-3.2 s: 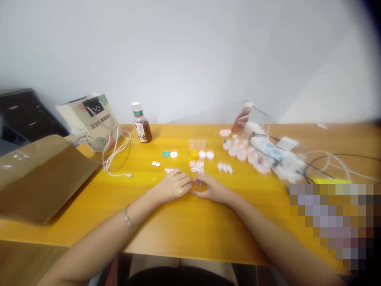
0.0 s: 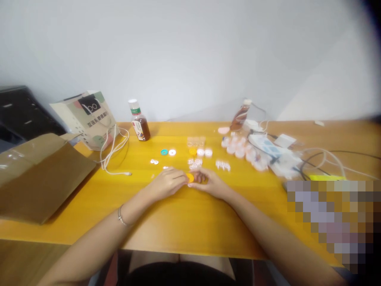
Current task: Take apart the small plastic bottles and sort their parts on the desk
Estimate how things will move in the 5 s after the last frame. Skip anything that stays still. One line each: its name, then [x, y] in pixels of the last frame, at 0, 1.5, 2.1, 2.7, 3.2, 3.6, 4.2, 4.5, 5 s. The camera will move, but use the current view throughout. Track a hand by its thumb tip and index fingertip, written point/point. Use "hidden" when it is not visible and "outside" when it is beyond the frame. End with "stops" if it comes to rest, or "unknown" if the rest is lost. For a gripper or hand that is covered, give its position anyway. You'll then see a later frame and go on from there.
yellow plastic disc: [190, 178] [180, 151] stops
white plastic bottle body: hidden [251, 157] [195, 185] [193, 183] [192, 184] [190, 184] [192, 186] [191, 189] [190, 186]
left hand: [184, 181]/[186, 181] [189, 180]/[188, 182] [161, 159]/[161, 161] [162, 161]/[161, 162] [165, 160]/[165, 160] [192, 203]/[185, 188] [192, 196]/[187, 189] [190, 198]/[186, 191] [190, 195]/[187, 186]
right hand: [191, 184]/[190, 174] [244, 160]/[247, 158] [196, 186]/[194, 182] [190, 189]/[196, 182] [188, 190]/[194, 183] [186, 190]/[192, 183] [186, 190]/[197, 190] [186, 192]/[191, 190] [188, 189]/[190, 180]

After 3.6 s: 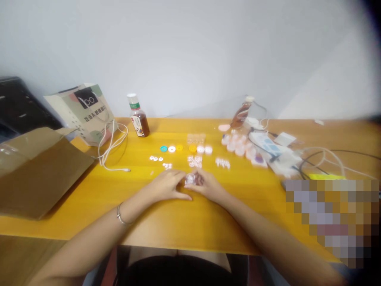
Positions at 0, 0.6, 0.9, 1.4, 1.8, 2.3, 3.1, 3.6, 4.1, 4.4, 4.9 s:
left hand: [192, 200]/[184, 185] [191, 193]/[186, 186] [189, 195]/[185, 188] [189, 192]/[187, 183] [190, 191]/[187, 182] [186, 193]/[191, 175] [192, 188]/[198, 176] [192, 191]/[197, 179] [193, 186]/[189, 180] [191, 188]/[195, 182] [191, 187]/[195, 181]
right hand: [185, 187]/[192, 180] [185, 187]/[197, 187] [185, 189]/[190, 187] [188, 186]/[189, 177] [189, 187]/[187, 173] [189, 190]/[189, 182] [189, 189]/[189, 183] stops

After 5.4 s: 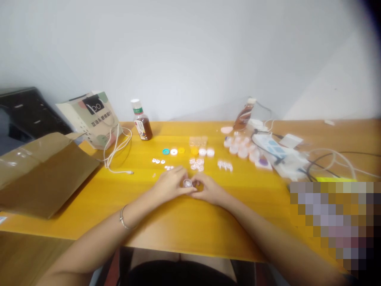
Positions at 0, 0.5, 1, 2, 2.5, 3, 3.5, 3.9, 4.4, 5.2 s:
clear plastic cap: [187, 183] [182, 177] [185, 140] [189, 137] [188, 137] [185, 138] stops
small white pump stem: hidden hidden [188, 185] [189, 185] [189, 185] [189, 185] [189, 184] [190, 183] [190, 181] [187, 173]
left hand: [194, 190]/[188, 180] [191, 182]/[183, 178] [184, 142]/[187, 137] [198, 143]/[207, 142] [195, 141]/[205, 141] [186, 158]/[193, 152] [189, 185]/[193, 184] [188, 185]/[192, 182] [188, 182]/[191, 179] [190, 173]/[186, 173]
right hand: [190, 192]/[191, 187] [189, 192]/[192, 187] [190, 191]/[192, 187] [191, 192]/[193, 187] [191, 192]/[194, 187] [191, 191]/[192, 187] [190, 191]/[193, 188] [191, 191]/[194, 187] [192, 190]/[197, 185] [193, 182]/[193, 179]

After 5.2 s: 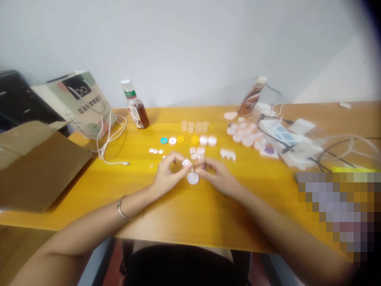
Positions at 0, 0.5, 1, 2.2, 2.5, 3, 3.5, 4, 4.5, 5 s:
white plastic collar ring: [189, 164] [195, 168] [194, 166] hidden hidden hidden [197, 163] [210, 153] [203, 152] [202, 152]
left hand: [190, 165]/[185, 165] [194, 173]/[197, 163] [192, 172]/[196, 160] [190, 174]/[198, 165] [192, 172]/[197, 165] [192, 172]/[197, 165] [193, 169]/[196, 160] [188, 166]/[190, 159] [190, 167]/[192, 158] [190, 169]/[194, 155]
right hand: [194, 174]/[194, 170] [198, 168]/[195, 179] [195, 168]/[193, 170] [197, 169]/[189, 167] [198, 169]/[189, 167] [199, 167]/[194, 171] [197, 163]/[195, 164] [211, 151]/[210, 155] [206, 152]/[205, 151] [204, 159]/[204, 162]

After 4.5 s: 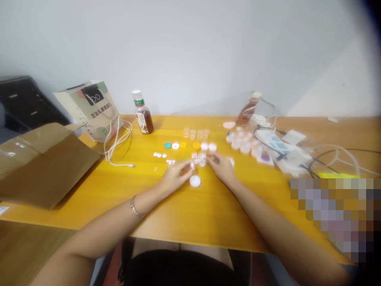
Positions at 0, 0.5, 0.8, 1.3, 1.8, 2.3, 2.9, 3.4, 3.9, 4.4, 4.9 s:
small white pump stem: [192, 165] [193, 167] [196, 174] [197, 172] [197, 172] [195, 169] [193, 167] [188, 164] [190, 166] [195, 165] [235, 158]
left hand: [192, 170]/[194, 162] [193, 171]/[196, 159] [197, 177]/[198, 162] [196, 174]/[196, 180] [195, 172]/[194, 177] [195, 167]/[193, 174] [191, 167]/[191, 171] [187, 163]/[188, 168] [188, 164]/[189, 169] [192, 167]/[193, 169] [197, 180]/[197, 171]
right hand: [207, 158]/[205, 156] [205, 162]/[205, 166] [199, 170]/[199, 172] [199, 170]/[199, 173] [198, 169]/[202, 174] [197, 165]/[200, 170] [197, 166]/[200, 169] [206, 157]/[205, 159] [201, 158]/[198, 156] [198, 168]/[193, 165] [237, 153]/[235, 154]

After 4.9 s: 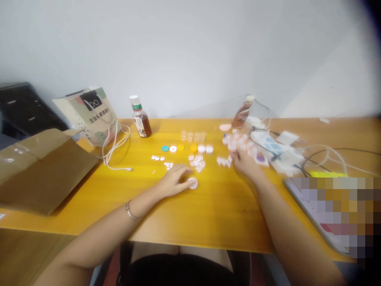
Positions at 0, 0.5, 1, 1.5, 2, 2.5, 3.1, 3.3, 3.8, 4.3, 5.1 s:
white plastic bottle body: [193, 184] [192, 184] [192, 184] [196, 177] [218, 149] stops
left hand: [194, 182]/[194, 173] [195, 191]/[194, 182] [196, 193]/[193, 181] [197, 194]/[194, 182] [196, 194]/[195, 183] [196, 194]/[195, 182] [193, 190]/[192, 185] [193, 184]/[190, 185] [191, 186]/[191, 185] [172, 168]/[172, 168] [165, 164]/[170, 164]
right hand: [233, 154]/[231, 155] [231, 158]/[231, 159] [194, 191]/[196, 180] [199, 180]/[199, 174] [219, 151]/[222, 153] [214, 152]/[215, 151] [195, 191]/[193, 183] [194, 187]/[194, 182] stops

